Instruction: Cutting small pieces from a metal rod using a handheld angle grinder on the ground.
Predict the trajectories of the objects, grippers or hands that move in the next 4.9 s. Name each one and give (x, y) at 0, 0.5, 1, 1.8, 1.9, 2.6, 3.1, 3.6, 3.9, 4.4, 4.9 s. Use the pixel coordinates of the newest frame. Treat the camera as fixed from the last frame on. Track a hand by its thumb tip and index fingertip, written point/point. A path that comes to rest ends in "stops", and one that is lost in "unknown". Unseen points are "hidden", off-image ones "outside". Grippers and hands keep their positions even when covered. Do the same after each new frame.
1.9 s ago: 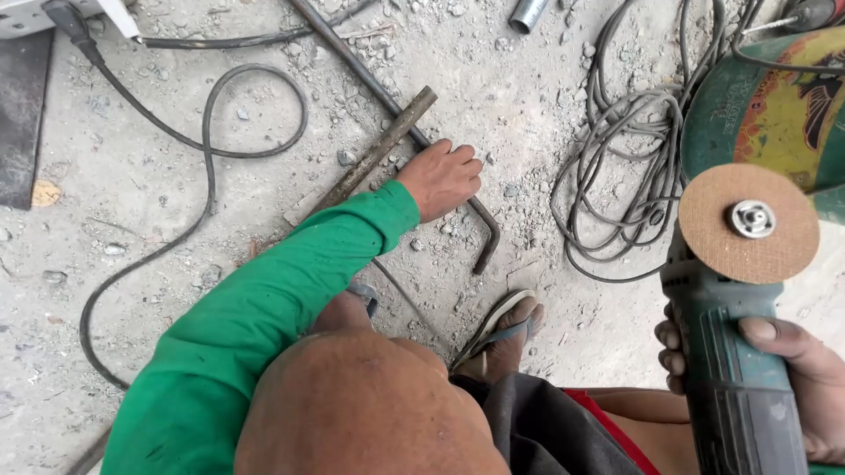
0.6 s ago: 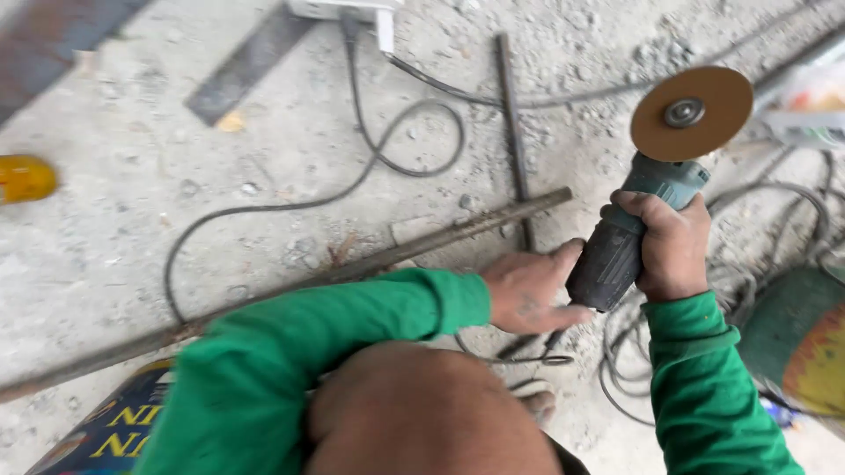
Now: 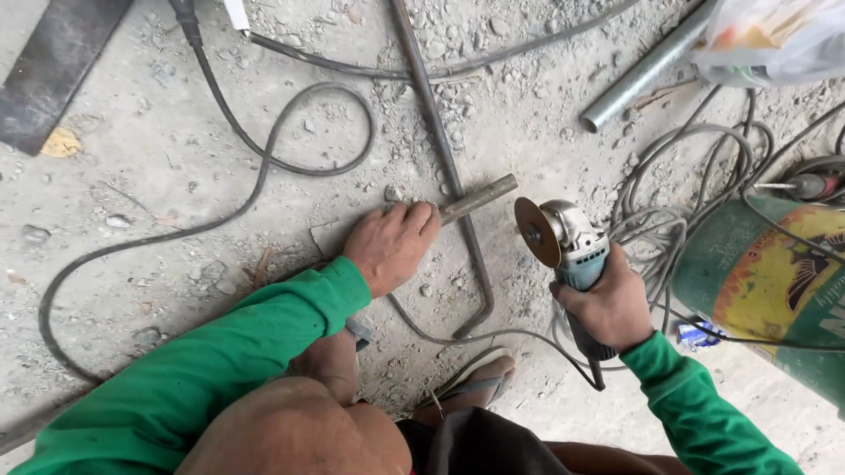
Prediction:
teal angle grinder: (578, 264) (592, 269) (586, 251) (589, 246) (590, 244) (590, 240) (591, 239) (591, 237) (590, 235) (606, 232) (594, 234)
long rusty metal rod: (449, 211) (468, 204) (462, 212) (469, 207) stops
left hand: (422, 228)/(432, 210) (437, 218)/(449, 202) stops
right hand: (544, 287)/(585, 252) (552, 291)/(592, 264) (556, 273)/(598, 237) (557, 268)/(596, 235) (558, 268)/(596, 234) (557, 264)/(595, 234) (557, 262)/(593, 230) (553, 257)/(593, 228) (553, 257)/(594, 229) (565, 256)/(606, 222) (556, 255)/(594, 228)

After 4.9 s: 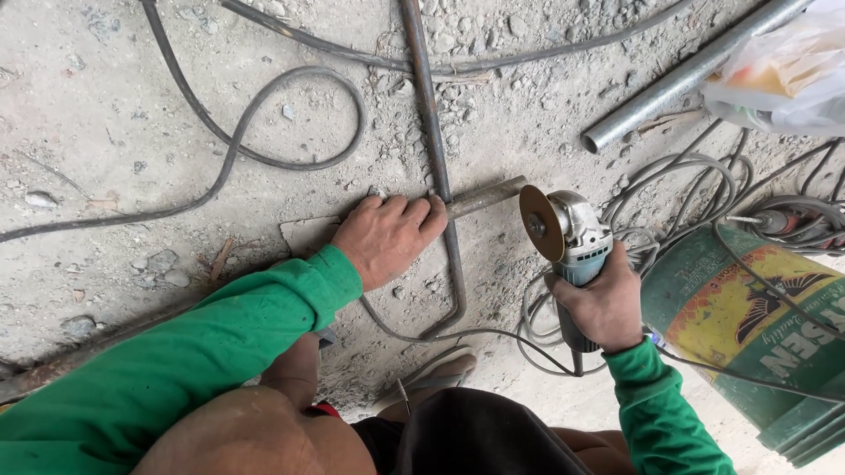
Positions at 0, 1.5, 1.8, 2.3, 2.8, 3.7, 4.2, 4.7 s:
teal angle grinder: (581, 260) (580, 254) (580, 254) (625, 270) (602, 247) (649, 294) (757, 312) (752, 414)
long rusty metal rod: (459, 206) (458, 203) (459, 204) (424, 215) outside (342, 250) (153, 282) (184, 242)
left hand: (418, 221)/(434, 201) (412, 224)/(438, 201) (412, 223)/(438, 201) (381, 243)/(398, 204) (384, 200)/(390, 179) (334, 273)/(323, 210) (112, 303)/(117, 278) (144, 267)/(126, 252)
right hand: (539, 274)/(581, 252) (547, 270)/(590, 247) (546, 272)/(589, 244) (598, 289)/(628, 247) (584, 280)/(590, 268) (624, 325)/(650, 277) (719, 320)/(766, 304) (723, 419)/(738, 408)

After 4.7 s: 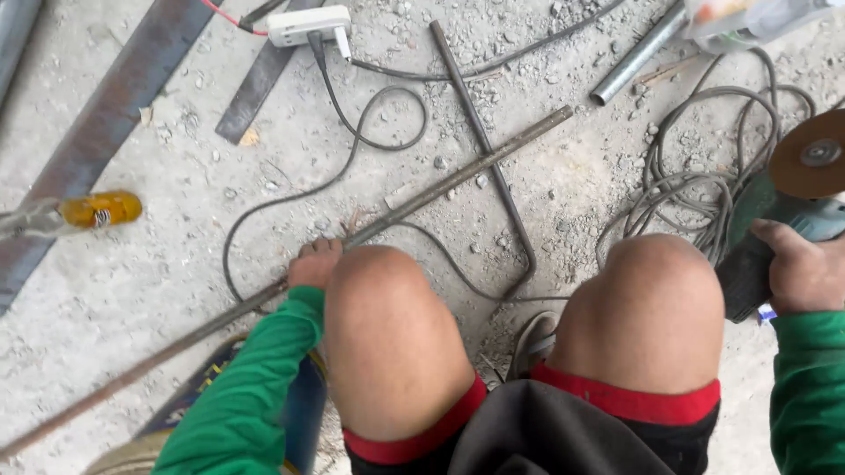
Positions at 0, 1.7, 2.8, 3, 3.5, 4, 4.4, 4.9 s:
teal angle grinder: (790, 211) (615, 171) (606, 171) (608, 170) (608, 168) (610, 171) stops
long rusty metal rod: (354, 239) (395, 200) (396, 197) (394, 201) stops
left hand: (335, 256)/(326, 249) (432, 285)/(430, 292) (414, 274)/(413, 288) (417, 277)/(403, 292) (414, 281)/(399, 291) (407, 279)/(397, 297) stops
right hand: (767, 224)/(780, 215) (603, 196)/(624, 169) (595, 196)/(614, 165) (596, 195)/(613, 165) (595, 193)/(613, 162) (596, 197)/(616, 166) stops

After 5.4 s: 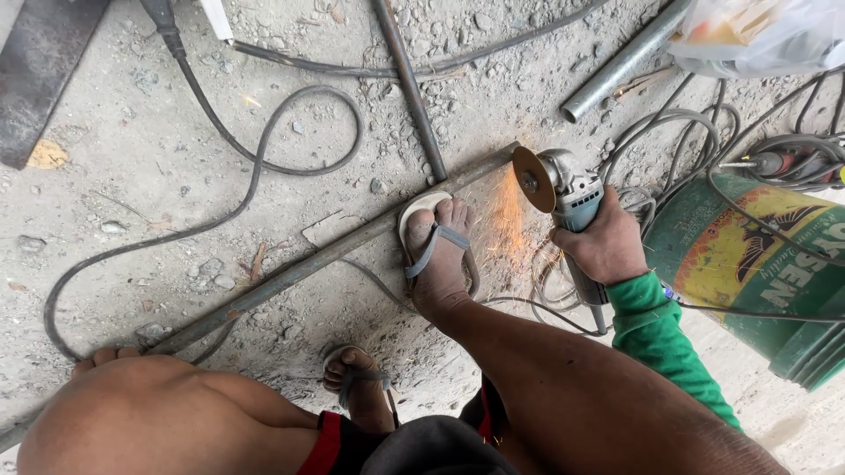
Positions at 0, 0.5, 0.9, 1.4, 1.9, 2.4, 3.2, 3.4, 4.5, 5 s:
left hand: (306, 446)/(284, 445) (305, 443)/(294, 441) (315, 443)/(295, 448) (305, 443)/(300, 439) (286, 446)/(289, 438) (283, 460)/(276, 450) (302, 451)/(297, 453) (306, 446)/(302, 433) (290, 452)/(292, 454) (287, 441)/(276, 451)

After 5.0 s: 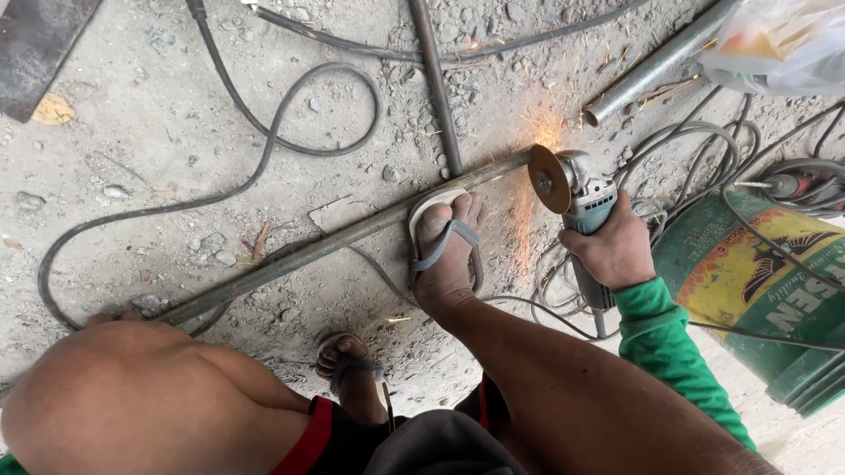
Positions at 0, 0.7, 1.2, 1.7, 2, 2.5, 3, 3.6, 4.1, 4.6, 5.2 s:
teal angle grinder: (589, 211) (588, 207) (589, 206) (586, 205) (588, 205) (621, 202) (610, 202) (592, 205) (591, 202) stops
long rusty metal rod: (297, 260) (295, 261) (294, 262) (293, 260) (301, 259) (328, 250) (344, 231) (334, 243) (325, 247) (321, 249) (315, 251)
left hand: (301, 424)/(286, 432) (296, 435)/(298, 437) (303, 432)/(285, 436) (293, 422)/(277, 428) (286, 423)/(272, 418) (317, 435)/(312, 432) (311, 456)/(339, 443) (323, 427)/(322, 422) (318, 427)/(312, 429) (309, 426)/(304, 432) (305, 433)/(293, 431)
right hand: (566, 236)/(601, 203) (563, 231)/(600, 202) (563, 230)/(600, 200) (565, 234)/(599, 203) (566, 232)/(602, 200) (593, 225)/(627, 186) (586, 235)/(617, 203) (573, 233)/(605, 201) (570, 231)/(601, 196) stops

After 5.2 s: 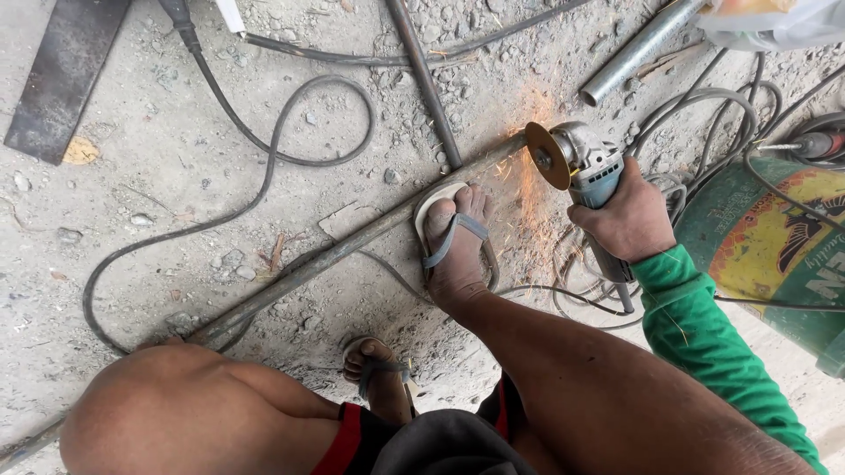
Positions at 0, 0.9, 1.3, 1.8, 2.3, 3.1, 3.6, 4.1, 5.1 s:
teal angle grinder: (595, 182) (596, 181) (607, 178) (594, 182) (594, 182) (593, 177) (600, 170) (647, 184) (592, 210)
left hand: (319, 434)/(309, 433) (314, 436)/(307, 420) (316, 430)/(314, 432) (321, 433)/(309, 433) (305, 430)/(297, 433) (311, 431)/(303, 436) (227, 413)/(238, 401) unknown
right hand: (577, 215)/(610, 176) (580, 215)/(611, 174) (584, 209)/(618, 171) (578, 215)/(609, 175) (578, 214)/(613, 172) (577, 211)/(610, 171) (573, 206)/(611, 167) (606, 203)/(650, 180) (574, 236)/(602, 202)

